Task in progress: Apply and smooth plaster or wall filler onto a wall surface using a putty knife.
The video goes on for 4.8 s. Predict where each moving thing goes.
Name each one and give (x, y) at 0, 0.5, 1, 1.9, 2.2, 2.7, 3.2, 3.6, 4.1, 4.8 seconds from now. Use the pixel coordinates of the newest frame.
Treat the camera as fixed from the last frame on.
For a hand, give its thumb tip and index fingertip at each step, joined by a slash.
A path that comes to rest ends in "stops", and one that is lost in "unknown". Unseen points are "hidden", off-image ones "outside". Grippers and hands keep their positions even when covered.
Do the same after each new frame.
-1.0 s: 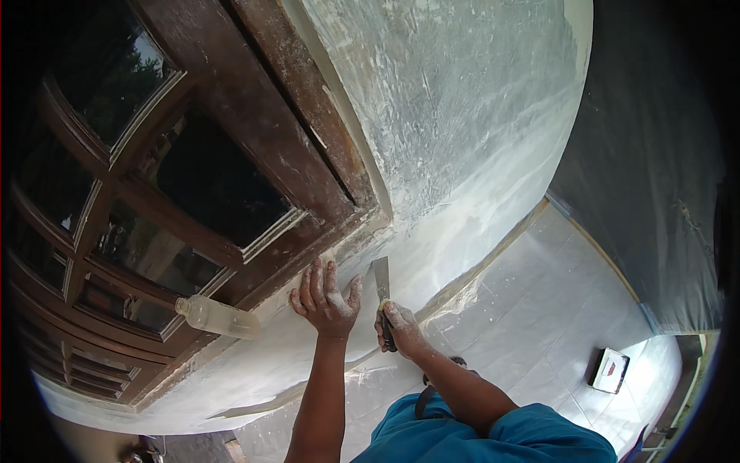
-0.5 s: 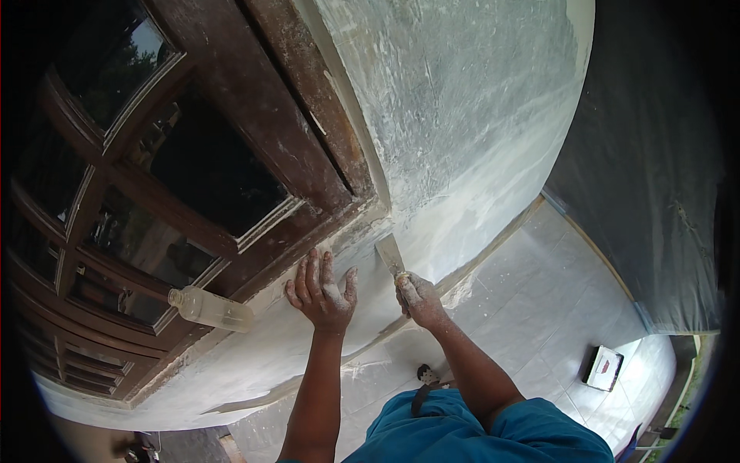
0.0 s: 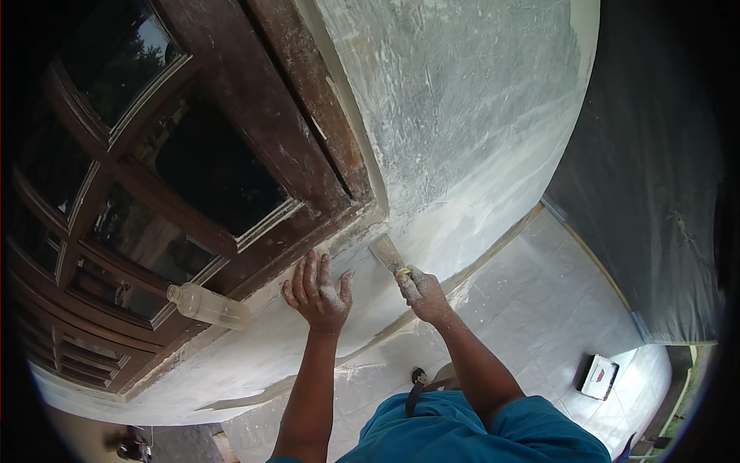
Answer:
metal putty knife with dark handle: (398, 270) (418, 265) (424, 251) (435, 235) (430, 238) (418, 256) (415, 253) (410, 275) (413, 274) (403, 282)
right hand: (400, 277)/(401, 282) (413, 271)/(420, 272) (434, 258)/(444, 253) (438, 244)/(451, 239) (434, 248)/(444, 240) (420, 264)/(418, 275) (414, 262)/(416, 274) (408, 279)/(409, 293) (410, 279)/(412, 292) (401, 283)/(400, 297)

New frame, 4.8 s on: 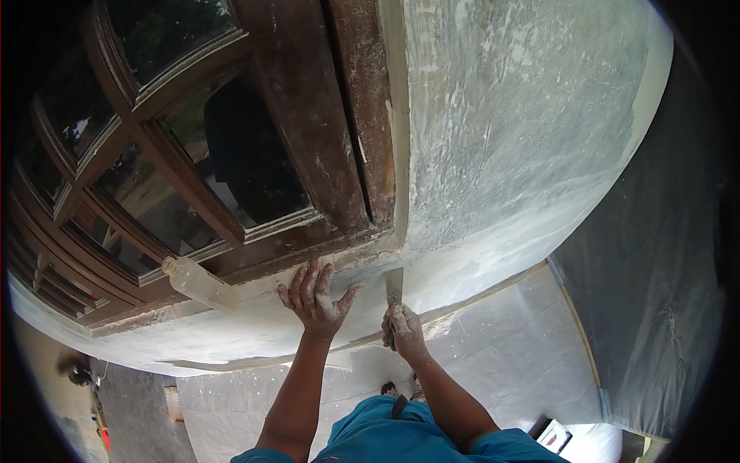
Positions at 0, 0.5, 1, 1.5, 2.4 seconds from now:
metal putty knife with dark handle: (394, 303) (394, 304) (396, 299) (406, 297) (414, 296)
right hand: (392, 304)/(387, 317) (390, 307)/(385, 319) (394, 300)/(390, 314) (403, 300)/(400, 311) (407, 298)/(408, 310)

